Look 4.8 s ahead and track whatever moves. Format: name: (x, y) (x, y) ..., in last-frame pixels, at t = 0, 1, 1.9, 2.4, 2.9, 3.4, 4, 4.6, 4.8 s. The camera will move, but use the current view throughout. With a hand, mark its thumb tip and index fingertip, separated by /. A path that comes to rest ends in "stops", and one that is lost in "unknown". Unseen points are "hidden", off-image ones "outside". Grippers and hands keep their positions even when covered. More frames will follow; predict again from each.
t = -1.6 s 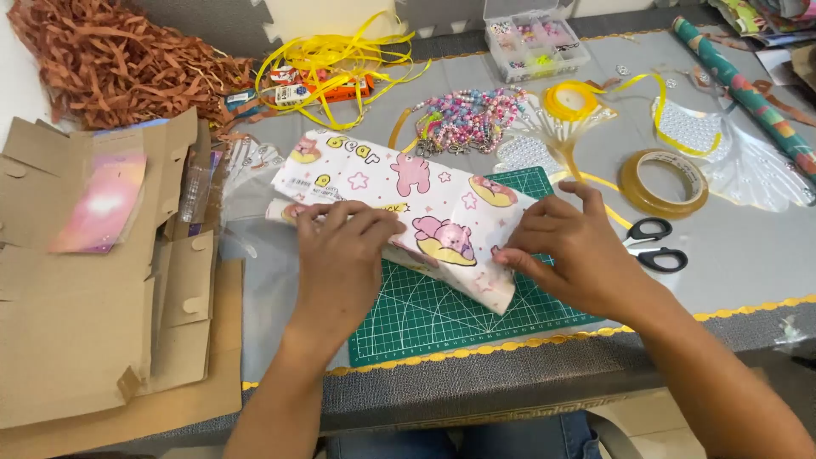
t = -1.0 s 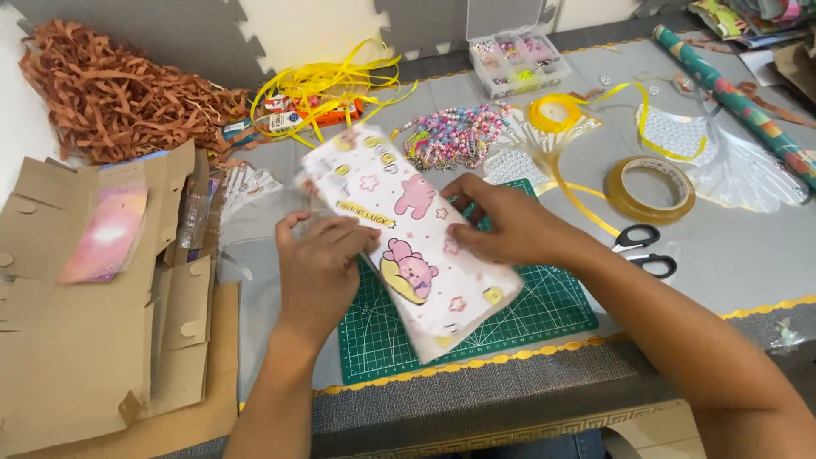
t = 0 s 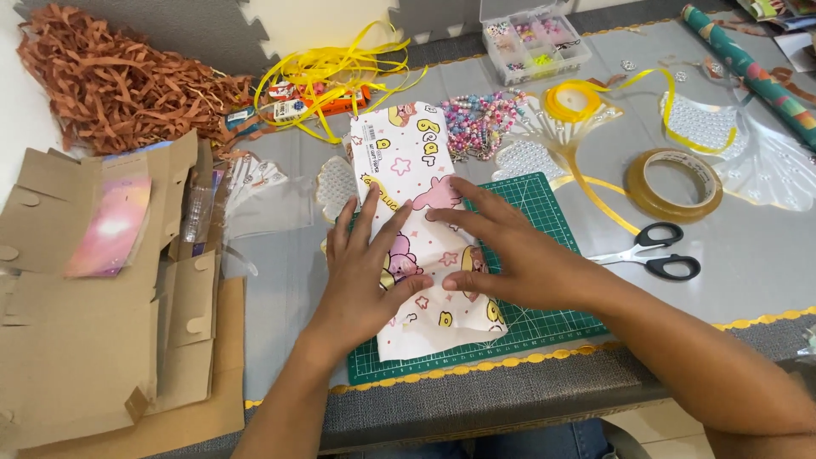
box wrapped in pink bear paper: (418, 227) (422, 224) (419, 212) (418, 210) (421, 203) stops
left hand: (435, 279)/(410, 206) (474, 270)/(473, 199) (408, 290)/(361, 227) (402, 289)/(326, 215) (461, 347)/(419, 295) (385, 322)/(382, 294) (394, 304)/(395, 287) (393, 297)/(366, 259) (391, 292)/(352, 253)
right hand: (442, 288)/(433, 218) (523, 322)/(520, 291) (438, 282)/(423, 213) (436, 278)/(399, 241) (458, 323)/(429, 286) (461, 310)/(422, 283) (450, 307)/(433, 286) (451, 317)/(437, 299) (441, 314)/(442, 302)

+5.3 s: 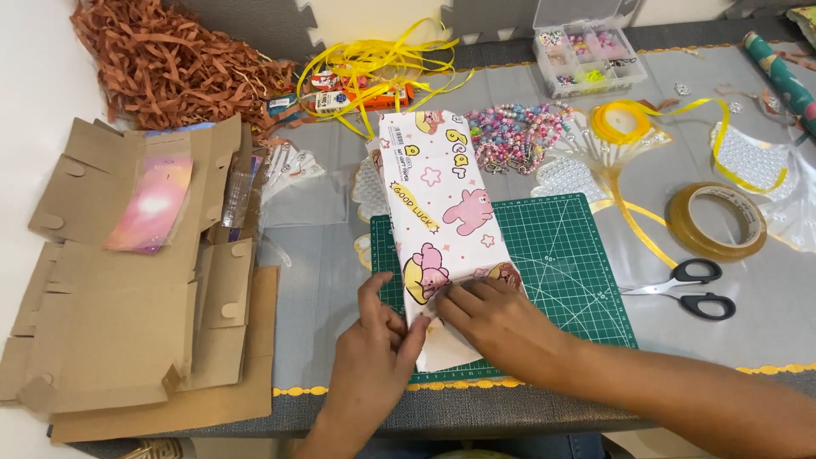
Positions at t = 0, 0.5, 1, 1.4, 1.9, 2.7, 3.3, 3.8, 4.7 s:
left hand: (426, 323)/(390, 277) (425, 316)/(414, 324) (387, 338)/(425, 308) (423, 323)/(434, 326) (443, 320)/(445, 297) (424, 297)/(418, 301) (427, 295)/(431, 279) (435, 287)/(431, 278) (436, 286)/(414, 247)
right hand: (465, 318)/(439, 304) (477, 328)/(432, 301) (478, 330)/(435, 307) (469, 328)/(440, 317) (457, 346)/(444, 332) (432, 340)/(435, 335) (447, 328)/(459, 311) (428, 306)/(445, 252) (436, 280)/(446, 252)

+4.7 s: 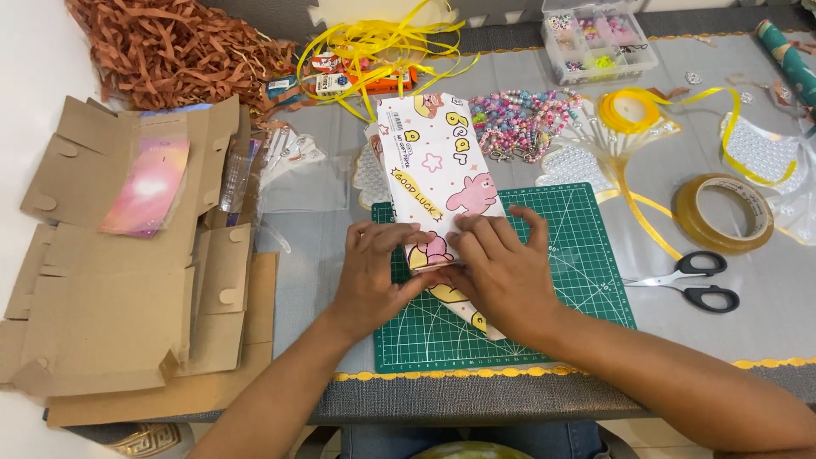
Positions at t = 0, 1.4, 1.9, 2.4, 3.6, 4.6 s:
box wrapped in pink bear paper: (444, 207) (444, 206) (447, 209) (448, 207) (472, 210) (475, 209)
left hand: (441, 274)/(419, 234) (443, 277)/(393, 219) (447, 300)/(458, 296) (467, 325)/(472, 298) (569, 379)/(485, 297) (491, 329)/(470, 312)
right hand: (440, 268)/(452, 240) (463, 375)/(467, 334) (469, 382)/(466, 339) (520, 321)/(534, 287) (542, 295)/(501, 284) (479, 301)/(499, 292)

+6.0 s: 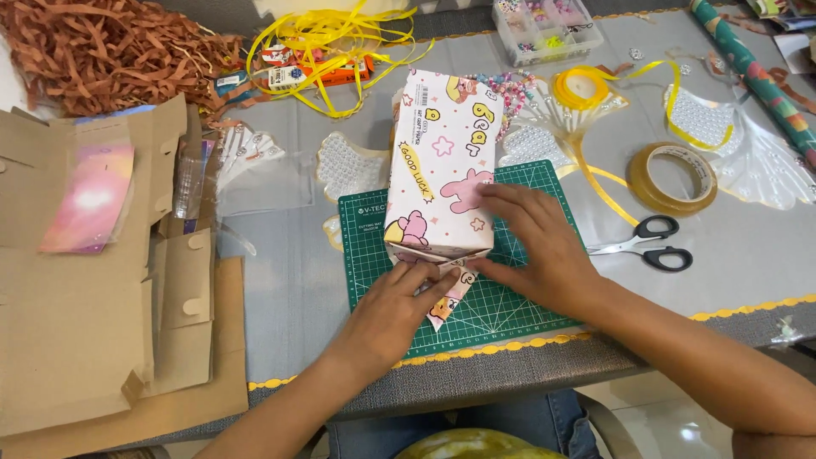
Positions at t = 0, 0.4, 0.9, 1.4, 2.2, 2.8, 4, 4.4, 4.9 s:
box wrapped in pink bear paper: (442, 182) (441, 181) (441, 182) (442, 179) (444, 179) (446, 177) (458, 191) (460, 193) (461, 198)
left hand: (422, 302)/(457, 279) (434, 303)/(451, 288) (458, 343)/(467, 279) (455, 344)/(471, 276) (459, 336)/(453, 276) (446, 311)/(445, 272) (459, 289)/(457, 282) (460, 279)/(452, 275) (457, 291)/(449, 289)
right hand: (471, 260)/(476, 204) (471, 249)/(476, 219) (465, 248)/(471, 215) (496, 305)/(475, 277) (478, 306)/(469, 280) (480, 303)/(460, 273) (486, 286)/(486, 284) (471, 283)/(484, 281) (475, 280)/(476, 268)

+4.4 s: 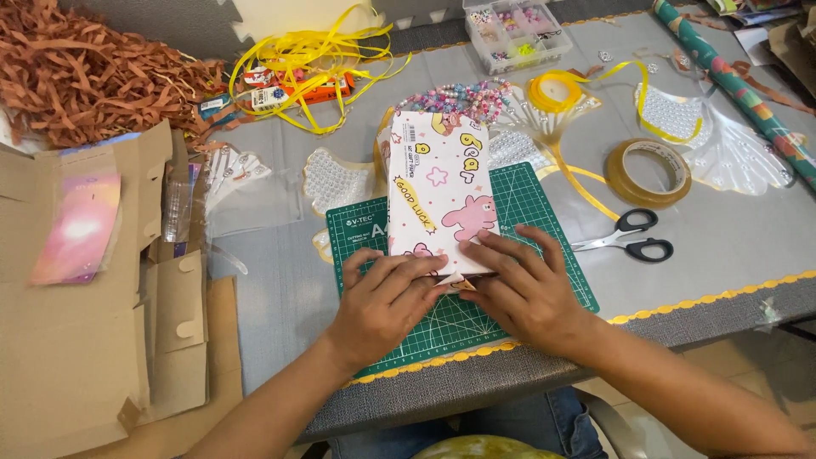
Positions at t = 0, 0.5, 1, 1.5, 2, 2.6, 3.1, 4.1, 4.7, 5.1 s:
box wrapped in pink bear paper: (441, 201) (442, 206) (440, 206) (429, 203) (401, 200) (400, 200) (397, 199) (395, 202) (401, 189) (403, 188)
left hand: (446, 285)/(438, 281) (444, 297)/(437, 295) (448, 296)/(431, 299) (439, 284)/(412, 290) (428, 273)/(434, 262) (427, 268)/(429, 261) (427, 272)/(431, 266) (379, 255)/(348, 201) (416, 267)/(426, 257) (418, 263)/(421, 250)
right hand: (458, 288)/(471, 286) (461, 286)/(461, 274) (458, 284)/(460, 281) (447, 272)/(449, 270) (434, 261)/(437, 261) (462, 236)/(459, 227) (460, 254)/(479, 250) (429, 264)/(428, 259) (433, 250)/(422, 242) (619, 242)/(596, 227)

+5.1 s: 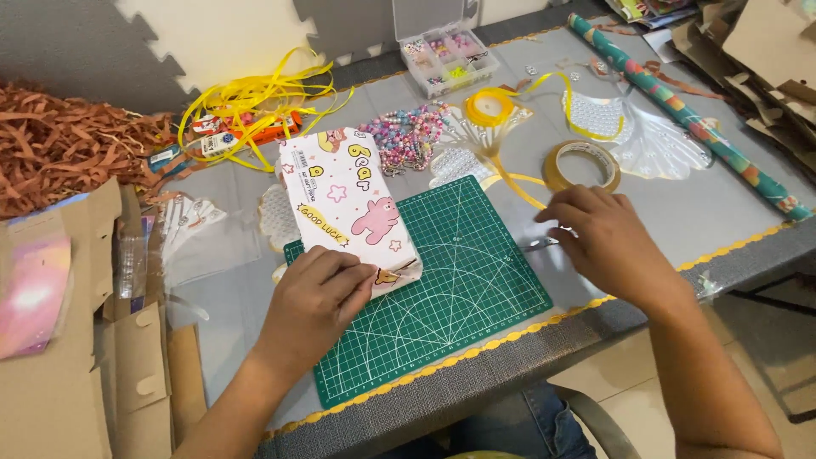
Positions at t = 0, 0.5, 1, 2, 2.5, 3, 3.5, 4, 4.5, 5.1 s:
black-handled scissors: (546, 242) (567, 230) (566, 167) (537, 176) (406, 231) (407, 236) (406, 237) (424, 230) (454, 250) (400, 229)
roll of clear yellowish tape: (581, 168) (581, 168) (569, 165) (547, 169) (399, 206) (402, 215) (401, 215) (407, 215) (429, 236) (411, 243)
left hand: (372, 281)/(372, 268) (367, 282)/(370, 275) (367, 281)/(368, 268) (371, 264)/(363, 224) (364, 263)/(325, 200) (369, 260)/(367, 225) (369, 259)/(371, 229) (369, 259)/(369, 224) (370, 261)/(378, 235) (374, 264)/(377, 237)
right hand: (560, 235)/(538, 224) (589, 236)/(587, 223) (578, 183)/(592, 165) (558, 188)/(565, 172) (435, 252)/(436, 225) (441, 262)/(440, 238) (441, 262)/(439, 237) (454, 254)/(450, 229) (478, 271)/(471, 251) (483, 253)/(485, 210)

